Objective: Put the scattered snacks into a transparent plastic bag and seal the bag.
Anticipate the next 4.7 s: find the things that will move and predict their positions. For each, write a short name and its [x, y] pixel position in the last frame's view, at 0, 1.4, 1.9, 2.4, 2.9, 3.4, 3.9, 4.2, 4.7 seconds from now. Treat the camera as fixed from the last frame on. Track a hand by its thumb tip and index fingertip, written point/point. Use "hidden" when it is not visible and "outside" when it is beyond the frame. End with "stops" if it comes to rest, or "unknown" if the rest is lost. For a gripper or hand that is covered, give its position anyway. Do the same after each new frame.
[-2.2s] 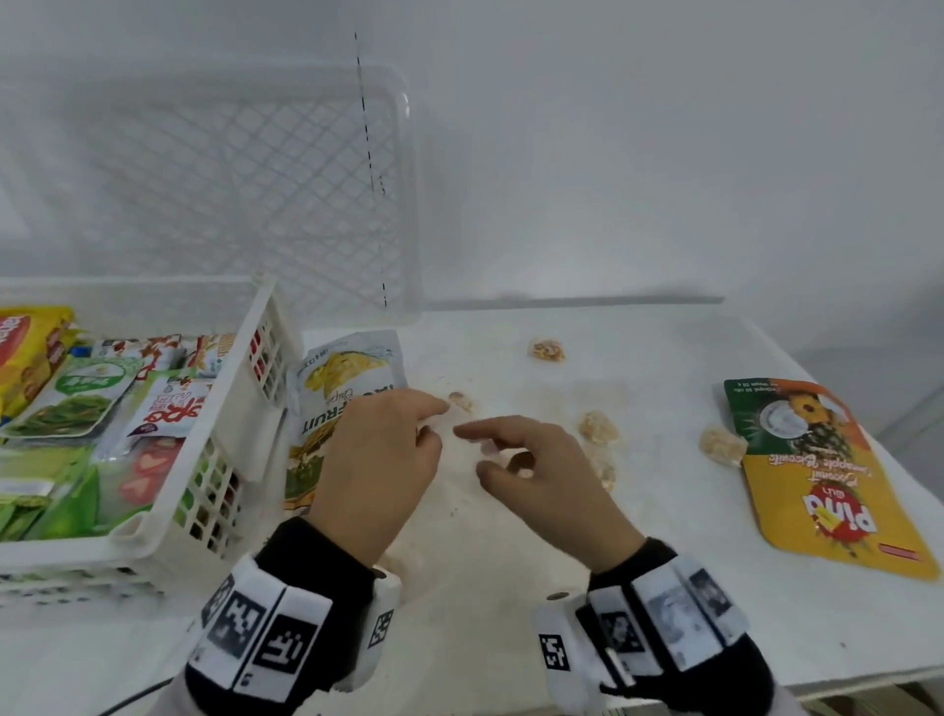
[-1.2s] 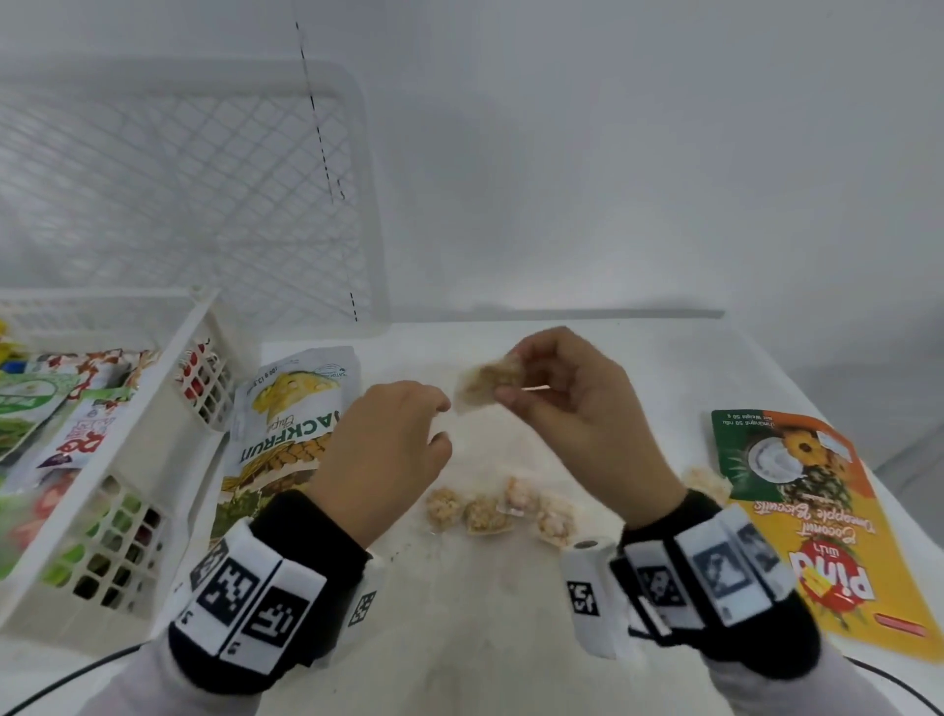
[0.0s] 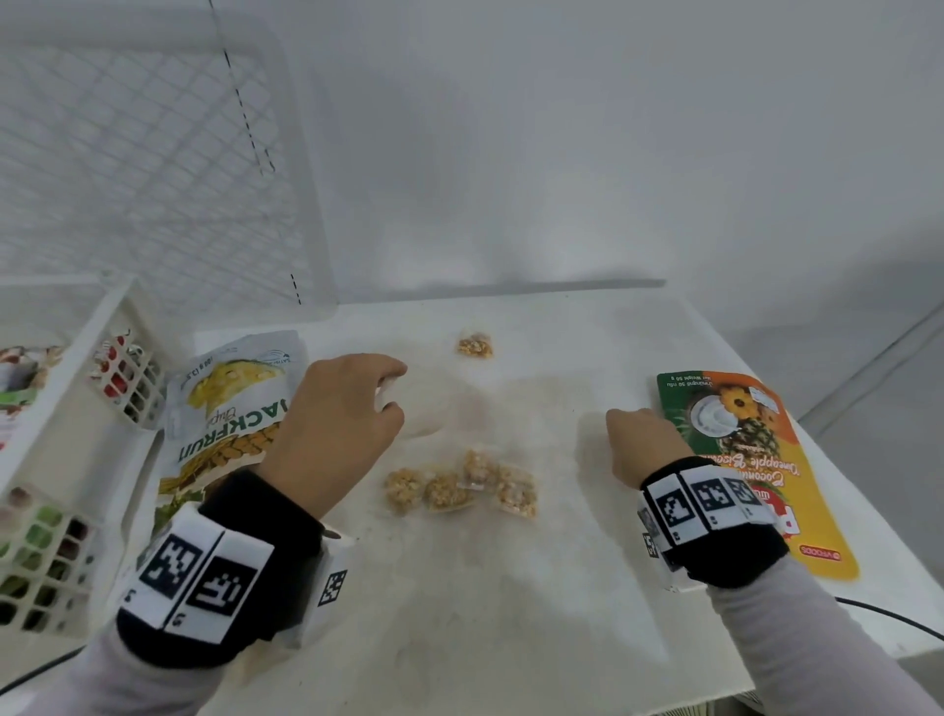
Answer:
clear zip bag: [419, 413] [383, 402] [387, 400] [389, 417] [394, 412] [386, 415] [387, 421] [398, 429] [387, 422]
small wrapped snack: [475, 345] [464, 344] [470, 313] hidden hidden hidden hidden hidden hidden
small wrapped snack: [515, 493] [515, 493] [515, 493] [515, 493] [515, 493] [514, 493] [385, 387] hidden hidden
left hand: [394, 397]/[405, 359] [357, 379]/[365, 346] [359, 375]/[364, 343] [367, 387]/[372, 345] [365, 398]/[381, 351] [356, 398]/[368, 356] [358, 411]/[372, 361] [379, 419]/[403, 376] [347, 409]/[366, 359]
right hand: [629, 445]/[617, 438] [473, 341]/[451, 327] [473, 321]/[467, 314] [412, 388]/[386, 387] [421, 388]/[390, 375] [505, 507]/[521, 467] [419, 374]/[417, 376] [410, 416]/[403, 421] [471, 455]/[453, 423]

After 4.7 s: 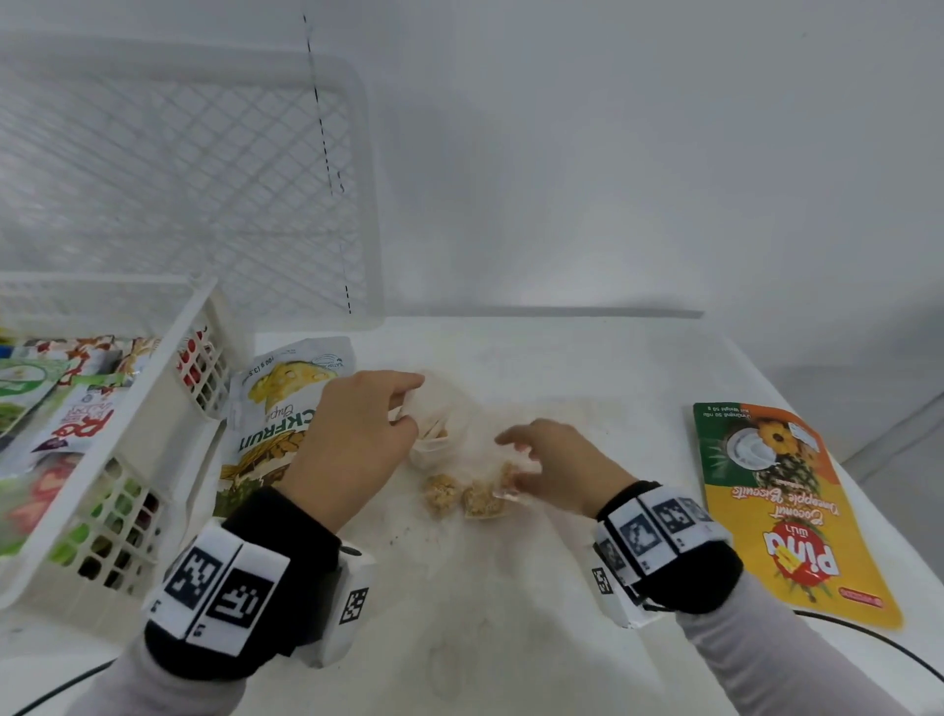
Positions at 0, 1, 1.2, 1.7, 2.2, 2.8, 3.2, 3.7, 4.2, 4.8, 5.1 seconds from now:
clear zip bag: [438, 427] [428, 432] [442, 435] [440, 430] [407, 417] [397, 463] [396, 476] [402, 535] [411, 563] [404, 575] [405, 580]
left hand: [403, 412]/[422, 367] [407, 417]/[431, 372] [425, 425]/[454, 397] [415, 402]/[444, 375] [439, 429]/[424, 343] [437, 449]/[444, 448] [420, 447]/[436, 447] [403, 497]/[432, 505] [370, 499]/[380, 499] [395, 499]/[401, 504] [395, 501]/[399, 515]
right hand: [510, 467]/[493, 435] [456, 429]/[450, 430] [457, 435]/[444, 439] [418, 471]/[420, 430] [426, 401]/[435, 413] [424, 416]/[457, 427] [453, 385]/[451, 366] [450, 453]/[450, 462] [444, 483]/[441, 493] [407, 503]/[397, 507] [407, 511]/[406, 520]

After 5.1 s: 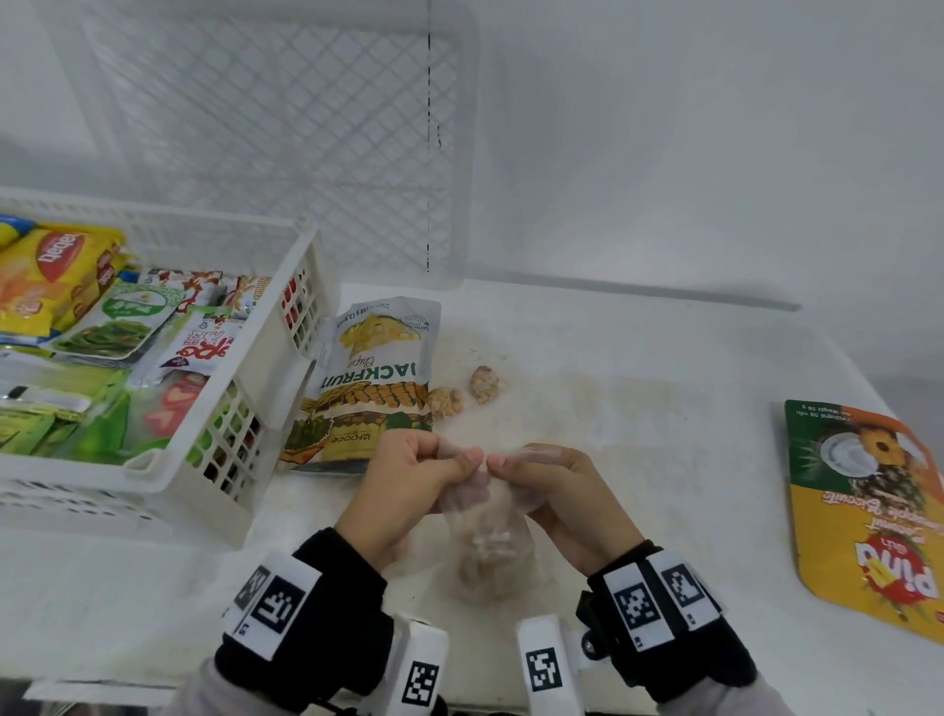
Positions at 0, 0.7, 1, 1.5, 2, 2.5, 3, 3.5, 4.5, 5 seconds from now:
clear zip bag: [488, 527] [478, 541] [477, 554] stops
clear zip bag: hidden hidden hidden hidden hidden hidden hidden [432, 365] [468, 378] [447, 391]
jackfruit chips pouch: [367, 384] [367, 384] [370, 388] [363, 352] [395, 331] [370, 287] [378, 308] [376, 334] [360, 356] [360, 356]
left hand: [478, 453]/[481, 467] [332, 426]/[338, 398] [322, 440]/[325, 401] [317, 420]/[313, 396] [349, 348]/[369, 339] [367, 339]/[393, 284] [365, 349]/[395, 293] [361, 395]/[375, 357] [418, 356]/[420, 363] [466, 389]/[454, 368]
right hand: [493, 464]/[486, 473] [473, 481]/[495, 468] [447, 415]/[453, 390] [434, 359]/[435, 330] [444, 299]/[444, 342] [390, 313]/[373, 324] [381, 345]/[389, 348] [492, 356]/[496, 354] [543, 367]/[558, 343] [452, 391]/[453, 392]

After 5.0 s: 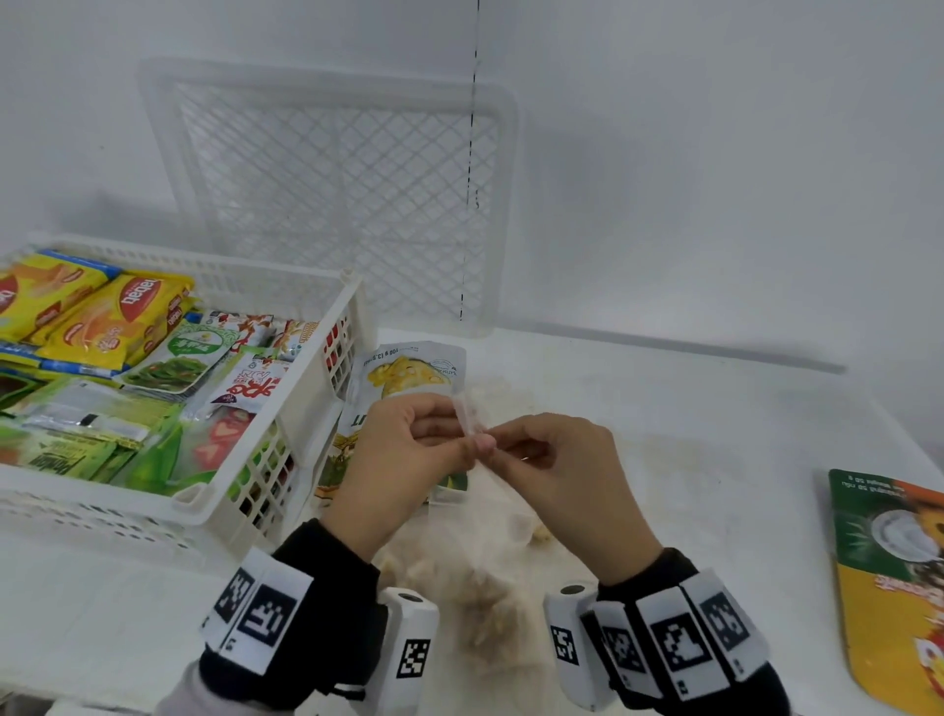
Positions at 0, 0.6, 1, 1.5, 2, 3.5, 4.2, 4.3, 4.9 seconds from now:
clear zip bag: [472, 443] [493, 443] [496, 425] [493, 428] [498, 442] [475, 410] [429, 371] [433, 370] [437, 364]
small wrapped snack: [573, 527] [573, 527] [573, 524] [576, 382] hidden hidden hidden hidden hidden
small wrapped snack: [537, 530] [537, 530] [537, 530] [537, 530] [537, 530] [478, 406] hidden hidden hidden
small wrapped snack: [507, 438] [507, 438] [507, 438] [507, 438] [507, 438] [507, 438] [507, 438] [505, 435] [470, 315]
left hand: [490, 442]/[479, 420] [450, 429]/[484, 421] [454, 421]/[480, 389] [472, 444]/[484, 389] [494, 452]/[527, 415] [461, 422]/[487, 361] [404, 366]/[417, 318] [407, 370]/[422, 321] [417, 367]/[427, 317]
right hand: [477, 444]/[478, 445] [500, 399]/[486, 404] [576, 511]/[545, 467] [590, 379]/[598, 379] [531, 452]/[516, 458] [496, 399]/[489, 404] [515, 416]/[485, 394] [521, 422]/[481, 401] [490, 317]/[489, 303]

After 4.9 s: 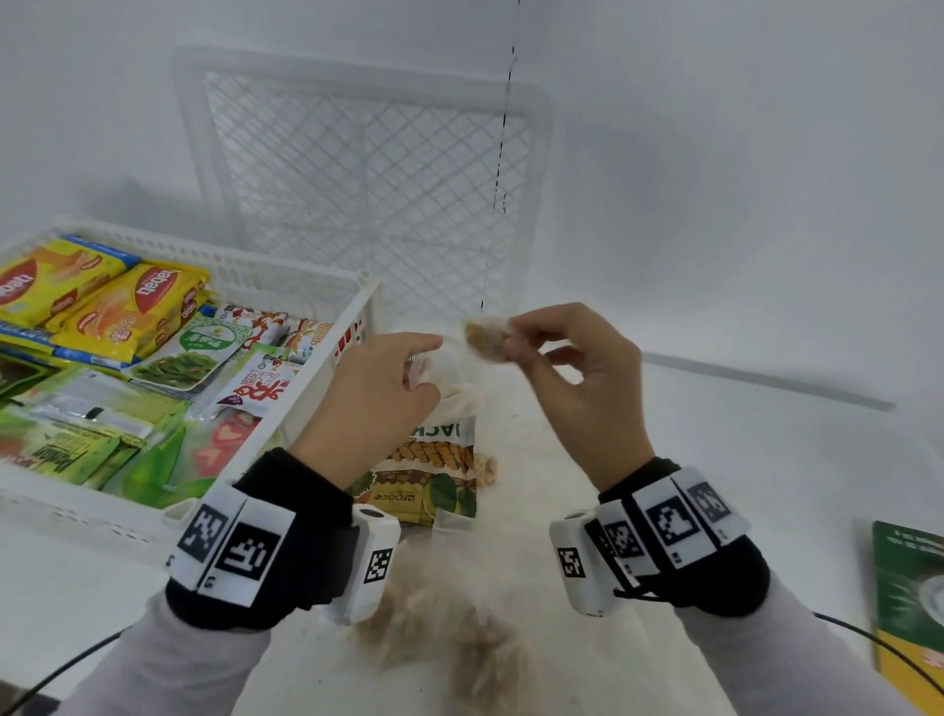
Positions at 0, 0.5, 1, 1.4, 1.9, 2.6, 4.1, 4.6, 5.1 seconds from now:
clear zip bag: [450, 382] [443, 404] [442, 392] [438, 389] [446, 392] [471, 420] [368, 384] [396, 413] [409, 411]
jackfruit chips pouch: [429, 450] [429, 450] [429, 450] [429, 450] [429, 450] [429, 450] [547, 434] [566, 423] [566, 423]
small wrapped snack: [485, 471] [485, 471] [489, 468] [496, 474] [449, 366] hidden hidden hidden hidden
left hand: [428, 385]/[443, 332] [438, 400]/[462, 361] [421, 396]/[435, 338] [414, 395]/[427, 337] [437, 391]/[460, 347] [456, 434]/[492, 417] [336, 382]/[362, 330] [368, 414]/[394, 356] [386, 412]/[395, 362]
right hand: [510, 340]/[510, 325] [458, 403]/[429, 403] [474, 497]/[492, 457] [490, 470]/[496, 452] [476, 363]/[464, 352] [494, 425]/[471, 420] [610, 444]/[596, 429] [571, 390]/[556, 369] [429, 379]/[435, 391]

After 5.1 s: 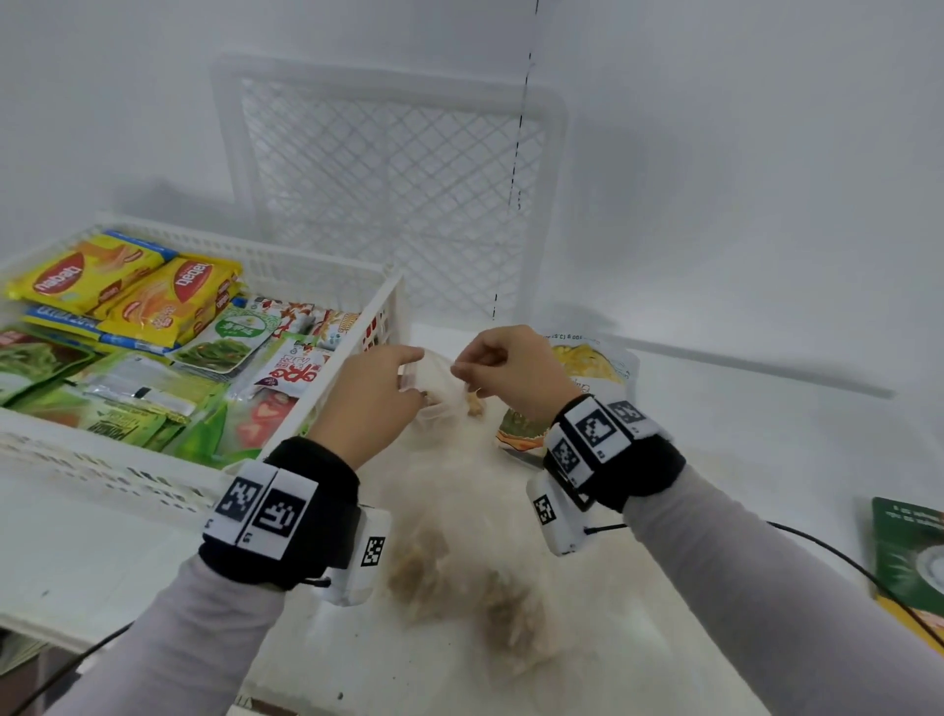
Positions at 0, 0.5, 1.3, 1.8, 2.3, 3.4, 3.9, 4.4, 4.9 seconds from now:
clear zip bag: [435, 388] [432, 385] [437, 393] [467, 426] [501, 429] [578, 478] [643, 516] [659, 548] [666, 561]
small wrapped snack: [475, 402] [461, 389] [436, 366] hidden hidden hidden hidden hidden hidden
left hand: [414, 389]/[422, 344] [406, 386]/[420, 343] [414, 372]/[437, 344] [460, 387]/[496, 362] [530, 375]/[542, 331] [610, 493]/[595, 455] [596, 454]/[608, 458] [616, 485]/[630, 505] [654, 503]/[649, 507]
right hand: [455, 359]/[460, 370] [466, 409]/[468, 406] [429, 369]/[453, 367] [473, 400]/[455, 396] [522, 431]/[547, 461] [678, 425]/[651, 419] [712, 481]/[713, 493] [711, 522]/[708, 526] [703, 526]/[679, 522]

